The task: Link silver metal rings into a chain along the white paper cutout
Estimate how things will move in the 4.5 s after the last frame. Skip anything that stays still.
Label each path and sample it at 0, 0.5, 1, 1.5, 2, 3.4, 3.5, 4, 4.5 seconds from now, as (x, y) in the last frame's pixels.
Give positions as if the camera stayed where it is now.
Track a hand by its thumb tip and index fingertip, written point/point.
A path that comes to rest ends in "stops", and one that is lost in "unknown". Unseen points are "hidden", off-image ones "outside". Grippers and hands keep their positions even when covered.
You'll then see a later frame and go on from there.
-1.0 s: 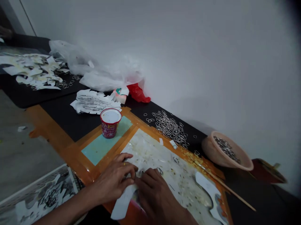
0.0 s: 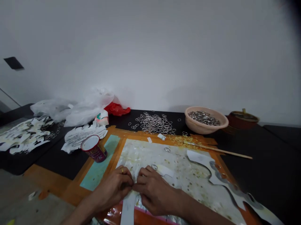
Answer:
white paper cutout with silver rings attached: (135, 176) (136, 176) (134, 178) (134, 178) (132, 182) (130, 186) (130, 185) (130, 185) (130, 188)
left hand: (129, 186)/(133, 190) (127, 187)/(132, 194) (126, 188)/(134, 178) (126, 186)/(129, 195) (122, 190)/(124, 183) (123, 194)/(128, 189) (124, 194)/(128, 190) (124, 198)/(128, 191) (124, 199)/(130, 193)
right hand: (142, 198)/(136, 196) (145, 196)/(137, 193) (144, 198)/(135, 194) (147, 198)/(137, 194) (144, 205)/(134, 198) (146, 200)/(130, 198) (146, 200)/(131, 198) (147, 197)/(130, 196) (147, 191)/(134, 198)

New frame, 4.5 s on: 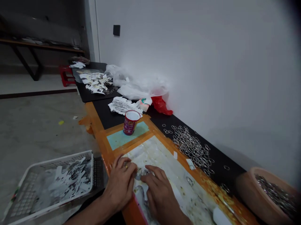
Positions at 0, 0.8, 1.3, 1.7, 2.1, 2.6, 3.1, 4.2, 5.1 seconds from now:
white paper cutout with silver rings attached: (140, 172) (141, 171) (140, 170) (140, 173) (139, 175) (136, 175) (139, 175) (148, 179) (148, 176)
left hand: (131, 174)/(137, 175) (130, 196)/(140, 182) (124, 190)/(139, 180) (127, 189)/(139, 178) (129, 189)/(140, 180) (131, 171)/(133, 150) (133, 183)/(143, 159) (134, 170)/(137, 146) (132, 170)/(128, 149)
right hand: (153, 190)/(140, 183) (149, 186)/(138, 181) (152, 185)/(140, 178) (152, 188)/(137, 180) (143, 187)/(132, 183) (143, 189)/(133, 186) (152, 190)/(138, 177) (168, 169)/(162, 163) (154, 164)/(158, 174)

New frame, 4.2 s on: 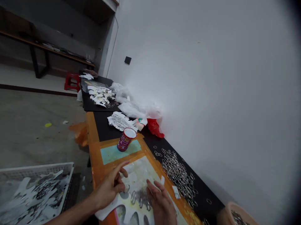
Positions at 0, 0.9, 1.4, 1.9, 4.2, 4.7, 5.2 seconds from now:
white paper cutout with silver rings attached: (135, 200) (137, 196) (135, 195) (133, 197) (139, 213) (140, 213) (130, 220)
left hand: (123, 189)/(129, 163) (123, 187)/(121, 165) (138, 178)/(134, 169) unknown
right hand: (156, 191)/(151, 185) (144, 184)/(145, 195) (144, 184)/(141, 197) (138, 180)/(138, 189) (143, 194)/(138, 201) (142, 201)/(140, 201) (133, 212)/(130, 212)

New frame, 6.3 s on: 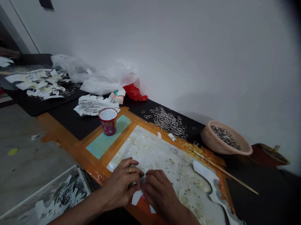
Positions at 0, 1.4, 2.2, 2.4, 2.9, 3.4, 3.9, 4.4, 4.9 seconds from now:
left hand: (137, 186)/(139, 190) (135, 185)/(137, 190) (136, 187)/(138, 190) (137, 186)/(140, 189) (136, 186)/(139, 189) (136, 182)/(138, 189) (136, 184)/(142, 181) (138, 180)/(144, 185) (136, 181)/(137, 191)
right hand: (144, 186)/(142, 189) (148, 189)/(140, 187) (143, 189)/(140, 190) (145, 192)/(140, 192) (149, 192)/(143, 197) (151, 192)/(140, 185) (146, 199)/(140, 193) (145, 203)/(144, 194) (148, 202)/(146, 193)

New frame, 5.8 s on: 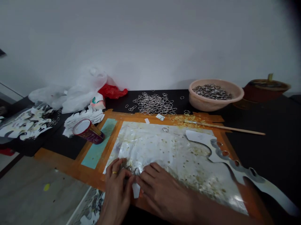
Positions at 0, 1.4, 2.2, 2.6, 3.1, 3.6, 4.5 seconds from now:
white paper cutout with silver rings attached: (135, 177) (137, 177) (137, 176) (137, 177) (143, 179) (131, 183) (132, 189)
left hand: (129, 176)/(131, 179) (129, 186)/(137, 179) (134, 195)/(137, 184) (133, 192)/(136, 184) (138, 199)/(137, 189) (133, 199)/(132, 190) (124, 201)/(124, 194)
right hand: (139, 195)/(138, 185) (142, 194)/(140, 186) (144, 191)/(140, 186) (144, 188)/(140, 186) (149, 165)/(140, 162) (136, 176)/(132, 180) (125, 183)/(126, 167)

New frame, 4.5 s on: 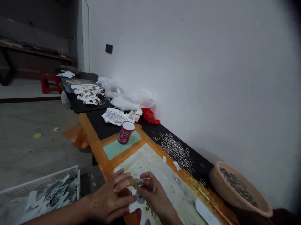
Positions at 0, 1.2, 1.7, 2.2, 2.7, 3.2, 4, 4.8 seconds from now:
white paper cutout with silver rings attached: (140, 201) (148, 187) (147, 190) (147, 182) (147, 180) (146, 177) (146, 185) (149, 210)
left hand: (127, 205)/(135, 199) (148, 174)/(147, 164) (156, 188)/(149, 173) (149, 166)/(140, 160) (151, 182)/(135, 163) (154, 181)/(139, 164) (151, 185)/(135, 169) (138, 204)/(145, 188)
right hand: (138, 191)/(142, 179) (154, 177)/(154, 172) (154, 177)/(155, 175) (153, 182)/(150, 190) (155, 179)/(150, 188) (155, 183)/(147, 176) (154, 190)/(147, 183) (151, 208)/(148, 208)

